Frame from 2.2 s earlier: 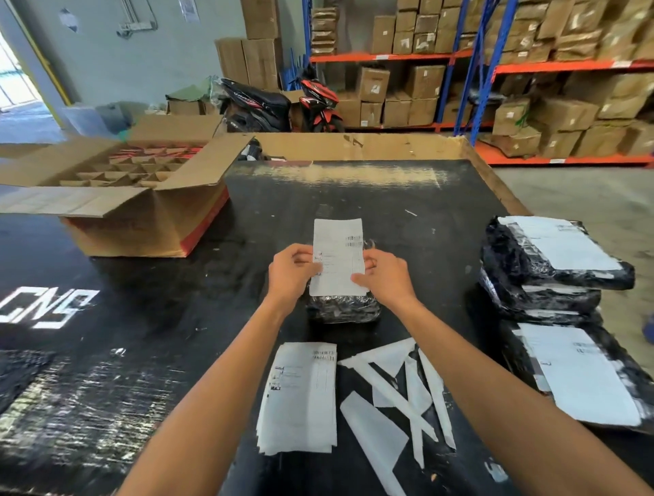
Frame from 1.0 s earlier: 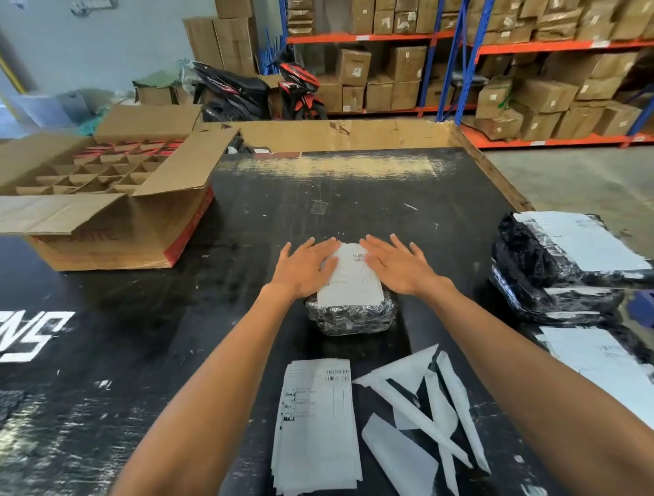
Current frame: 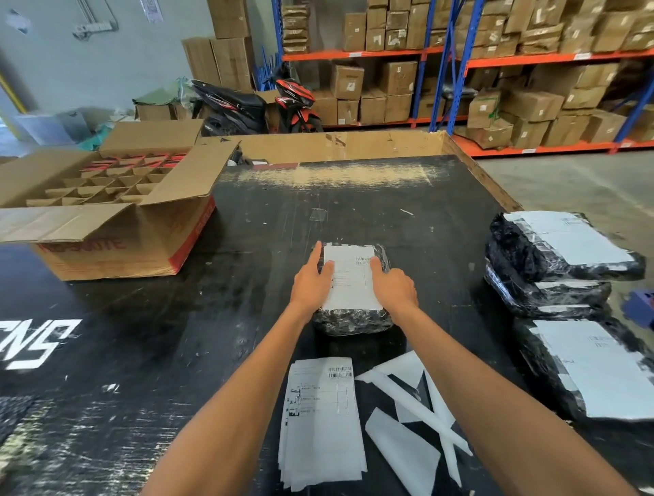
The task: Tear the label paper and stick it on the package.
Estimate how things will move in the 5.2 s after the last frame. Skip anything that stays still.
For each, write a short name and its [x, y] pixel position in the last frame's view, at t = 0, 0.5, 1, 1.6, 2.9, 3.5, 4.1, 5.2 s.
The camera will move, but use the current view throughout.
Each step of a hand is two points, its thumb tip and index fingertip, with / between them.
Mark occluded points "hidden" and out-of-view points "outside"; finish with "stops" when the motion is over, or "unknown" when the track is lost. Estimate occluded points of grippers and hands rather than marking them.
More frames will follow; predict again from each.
white shipping label: [350, 277] [368, 275] [427, 276] [630, 359] [644, 354] stops
black plastic-wrapped package: [352, 283] [364, 275] [418, 281] [604, 357] [635, 361] stops
white shipping label: [322, 419] [322, 419] [322, 419] [322, 419] [329, 406] [352, 362] [405, 357] [415, 351]
left hand: [330, 260]/[317, 240] [345, 258]/[337, 226] [366, 303]/[361, 283] [377, 322]/[370, 289] [328, 404]/[324, 370] [310, 397]/[303, 367] [403, 351]/[404, 341] [438, 341]/[430, 326]
right hand: [376, 257]/[382, 283] [397, 262]/[391, 263] [456, 254]/[457, 269] outside/[630, 318] [343, 389]/[366, 410] [369, 359]/[375, 361] [427, 349]/[417, 333] [466, 320]/[457, 317]

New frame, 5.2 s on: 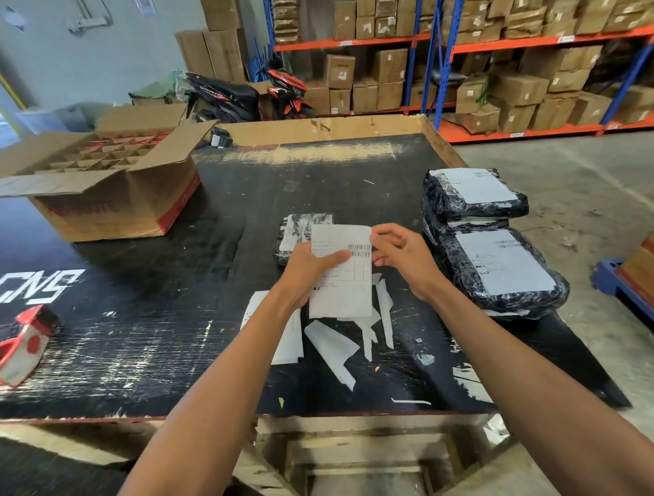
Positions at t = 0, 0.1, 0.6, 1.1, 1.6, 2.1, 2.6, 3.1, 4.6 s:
white shipping label: [341, 271] [342, 273] [340, 289] [339, 272] [335, 269] [338, 269] [336, 268] [343, 261] [318, 223]
left hand: [349, 255]/[347, 246] [349, 256]/[348, 249] [349, 254]/[345, 252] [338, 240]/[334, 238] [334, 238]/[330, 236] [337, 238]/[335, 235] [335, 236]/[331, 234] [334, 230]/[333, 230] [335, 239]/[317, 223]
right hand: [372, 240]/[367, 239] [370, 242]/[368, 240] [366, 253]/[365, 252] [372, 247]/[366, 246] [364, 253]/[360, 254] [364, 250]/[358, 254] [365, 250]/[359, 254] [369, 235]/[356, 243] [364, 249]/[360, 250]

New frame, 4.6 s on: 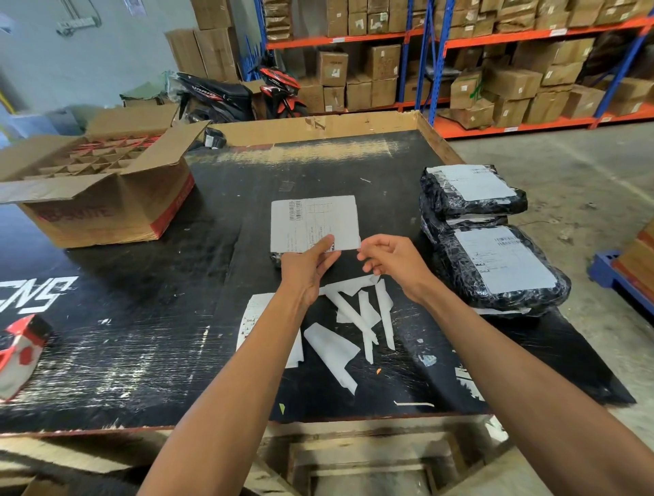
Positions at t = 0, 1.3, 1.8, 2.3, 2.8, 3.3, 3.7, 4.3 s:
white shipping label: [315, 224] [376, 255] [319, 217] [277, 210] [367, 237] [400, 250] [376, 255] [303, 218]
white label backing paper: hidden hidden [386, 213] [377, 269] [345, 298] stops
left hand: [333, 240]/[314, 224] [357, 232]/[360, 231] [283, 228]/[282, 229] [256, 209]/[254, 210] [351, 246]/[352, 250] [358, 277]/[360, 264] [359, 254]/[356, 259] [288, 221]/[290, 218]
right hand: [362, 250]/[358, 251] [364, 234]/[359, 238] [417, 217]/[424, 222] [389, 253]/[387, 254] [392, 233]/[370, 258] [411, 236]/[410, 226] [387, 244]/[381, 229] [324, 223]/[326, 221]

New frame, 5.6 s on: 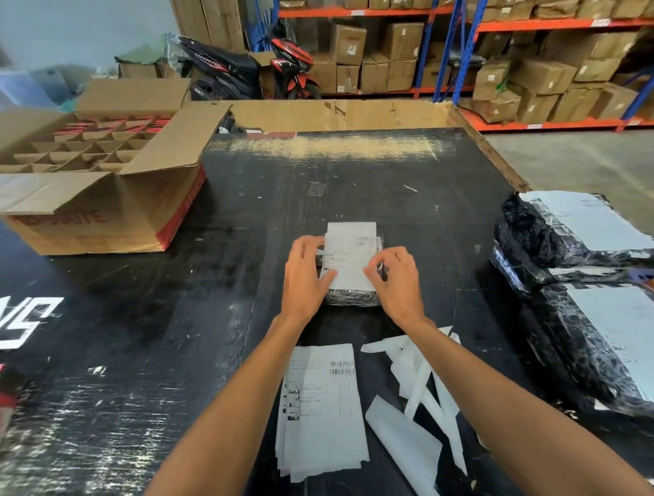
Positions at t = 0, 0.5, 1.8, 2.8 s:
white shipping label: [349, 256] [352, 260] [447, 244] [627, 298]
black plastic-wrapped package: [350, 278] [350, 278] [462, 255] outside
left hand: [334, 271]/[325, 240] [341, 251]/[346, 235] [393, 300]/[374, 287] [410, 321]/[382, 295]
right hand: [366, 268]/[370, 262] [365, 251]/[360, 237] [476, 209]/[478, 224] outside

